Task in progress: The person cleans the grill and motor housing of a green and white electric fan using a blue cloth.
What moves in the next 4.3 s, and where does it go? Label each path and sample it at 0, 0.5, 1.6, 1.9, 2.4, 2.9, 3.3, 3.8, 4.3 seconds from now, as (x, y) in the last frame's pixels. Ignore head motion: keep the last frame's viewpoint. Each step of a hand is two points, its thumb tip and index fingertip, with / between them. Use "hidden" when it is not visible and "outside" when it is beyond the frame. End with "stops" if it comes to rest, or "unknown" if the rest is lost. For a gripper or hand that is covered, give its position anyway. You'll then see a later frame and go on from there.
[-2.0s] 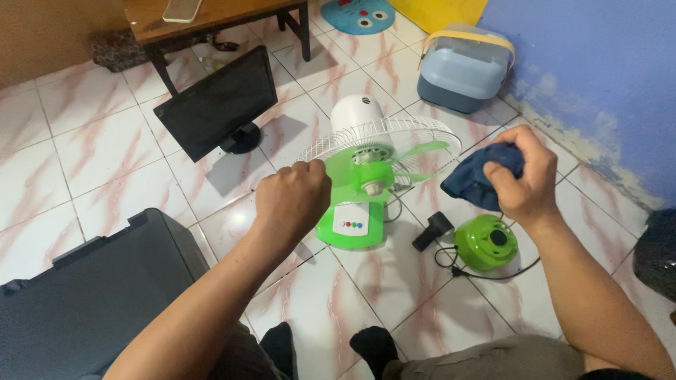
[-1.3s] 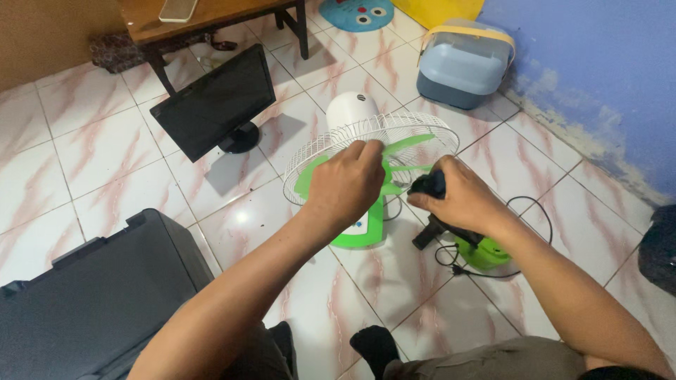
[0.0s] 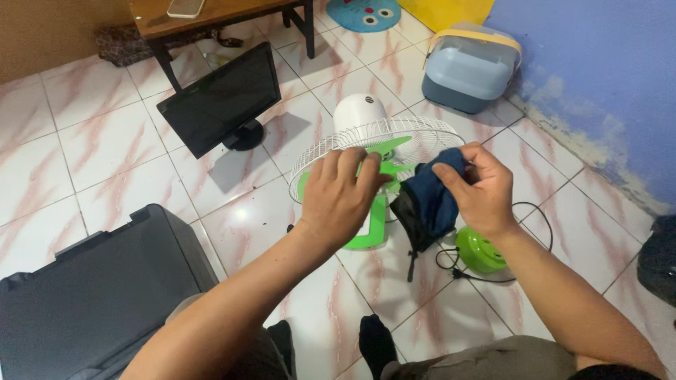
dark blue cloth: (429, 201) (400, 177) (390, 194) (391, 195) (409, 195) (440, 193) (444, 211) (435, 170) (400, 179)
left hand: (389, 184)/(373, 167) (350, 188)/(368, 162) (352, 184)/(371, 163) (357, 181)/(374, 160) (356, 182)/(372, 161) (398, 198)/(408, 179) (403, 186)/(433, 154) (365, 170)/(373, 149) (363, 188)/(371, 167)
right hand: (437, 171)/(438, 167) (416, 170)/(418, 149) (395, 174)/(415, 188) (397, 170)/(419, 188) (420, 168)/(434, 176) (458, 182)/(452, 170) (449, 191)/(452, 177) (446, 154)/(456, 142) (404, 176)/(404, 154)

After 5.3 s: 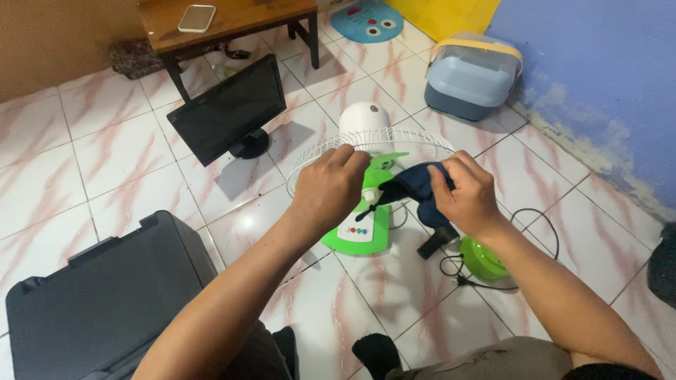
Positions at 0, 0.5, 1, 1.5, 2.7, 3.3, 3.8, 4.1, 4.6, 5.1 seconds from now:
dark blue cloth: (418, 190) (448, 185) (433, 202) (436, 180) (417, 185) (374, 183) (384, 168) (380, 175) (413, 174) (388, 178)
left hand: (357, 172)/(363, 164) (374, 181)/(388, 159) (413, 189)/(433, 157) (357, 178)/(378, 152) (365, 170)/(365, 167) (353, 179)/(369, 161) (350, 182)/(363, 160) (345, 174)/(359, 158) (355, 177)/(369, 155) (362, 191)/(375, 172)
right hand: (431, 168)/(440, 172) (460, 179)/(460, 165) (450, 195)/(447, 175) (451, 172)/(461, 158) (428, 169)/(431, 154) (378, 184)/(380, 177) (391, 180)/(381, 170) (375, 204)/(365, 196) (428, 179)/(420, 162) (398, 170)/(394, 158)

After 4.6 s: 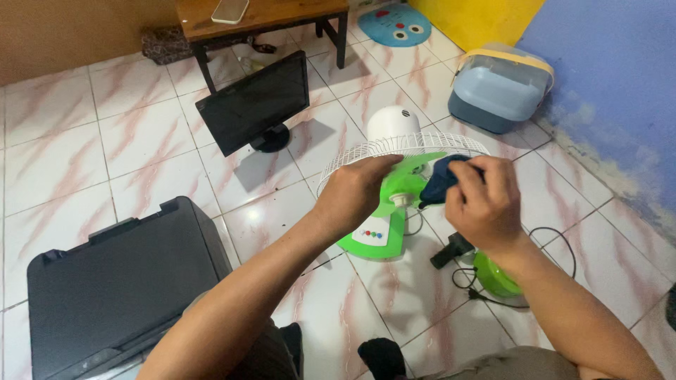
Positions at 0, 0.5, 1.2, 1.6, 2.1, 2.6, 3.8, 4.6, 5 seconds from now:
dark blue cloth: (440, 179) (415, 182) (497, 189) (481, 204) (456, 183) (414, 201) (494, 187) (468, 160) (468, 179)
left hand: (381, 178)/(398, 157) (388, 192)/(402, 175) (385, 180)/(398, 152) (380, 176)/(366, 184) (380, 177)/(386, 155) (374, 202)/(393, 184) (448, 181)/(449, 156) (401, 190)/(416, 173) (390, 196)/(401, 180)
right hand: (455, 185)/(449, 168) (425, 174)/(424, 161) (515, 174)/(515, 161) (489, 196)/(491, 180) (466, 174)/(472, 151) (431, 186)/(423, 172) (517, 179)/(517, 160) (432, 188)/(425, 162) (423, 184)/(416, 166)

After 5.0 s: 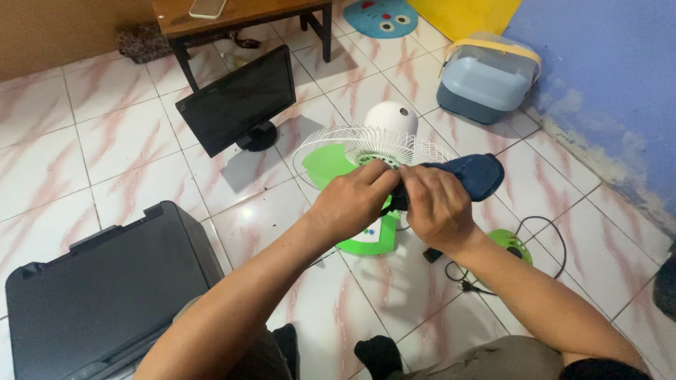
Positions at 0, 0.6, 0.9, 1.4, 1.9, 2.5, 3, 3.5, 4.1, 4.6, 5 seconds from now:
dark blue cloth: (459, 177) (450, 184) (462, 178) (439, 231) (393, 224) (385, 225) (408, 173) (408, 159) (394, 173) (404, 163) (394, 186)
left hand: (381, 195)/(391, 179) (396, 179)/(400, 172) (397, 166)/(393, 160) (396, 206)/(375, 190) (352, 200)/(342, 199) (360, 219)/(357, 208) (375, 179)/(373, 166) (391, 176)/(394, 145) (382, 187)/(383, 156) (385, 188)/(391, 151) (386, 184)/(382, 156)
right hand: (414, 182)/(407, 165) (452, 182)/(459, 167) (469, 173)/(484, 161) (429, 196)/(447, 189) (400, 231)/(398, 203) (404, 231)/(401, 205) (443, 171)/(447, 157) (398, 180)/(401, 164) (394, 191)/(397, 176) (405, 177)/(404, 159) (392, 211)/(392, 196)

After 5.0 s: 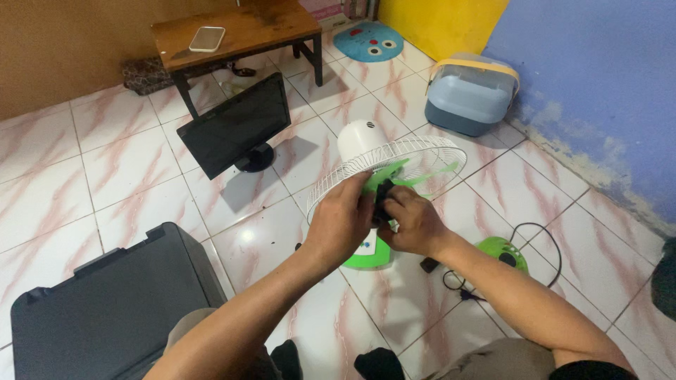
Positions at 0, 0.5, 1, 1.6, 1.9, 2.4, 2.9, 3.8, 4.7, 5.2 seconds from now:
dark blue cloth: (384, 198) (402, 198) (381, 216) (456, 175) (419, 180) (382, 201) (381, 198) (405, 194) (402, 202) (467, 182)
left hand: (374, 196)/(368, 170) (351, 184)/(355, 172) (353, 199)/(354, 185) (399, 191)/(402, 162) (393, 187)/(399, 164) (367, 191)/(374, 174) (355, 194)/(367, 175) (351, 200)/(361, 182) (370, 207)/(365, 199) (364, 198)/(374, 172)
right hand: (384, 223)/(382, 208) (408, 214)/(402, 197) (375, 245)/(369, 239) (470, 185)/(476, 170) (416, 199)/(407, 195) (387, 210)/(377, 197) (389, 203)/(379, 190) (416, 198)/(407, 182) (430, 188)/(426, 179) (492, 175)/(500, 160)

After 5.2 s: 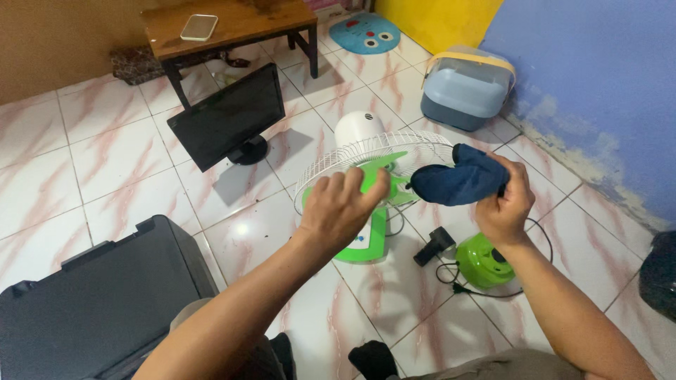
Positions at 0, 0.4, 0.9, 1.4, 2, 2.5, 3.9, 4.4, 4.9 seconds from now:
dark blue cloth: (459, 178) (502, 178) (441, 190) (437, 185) (389, 192) (397, 199) (372, 214) (366, 210) (367, 208)
left hand: (358, 194)/(368, 168) (376, 197)/(388, 162) (373, 188)/(398, 158) (375, 184)/(374, 170) (358, 201)/(366, 193) (356, 194)/(358, 189) (352, 206)/(343, 203) (357, 200)/(357, 193) (359, 217)/(363, 198)
right hand: (485, 171)/(492, 157) (525, 172)/(538, 164) (458, 182)/(465, 165) (461, 178)/(471, 166) (384, 187)/(385, 178) (406, 185)/(407, 181) (384, 202)/(389, 195) (380, 198)/(377, 188) (379, 206)/(381, 192)

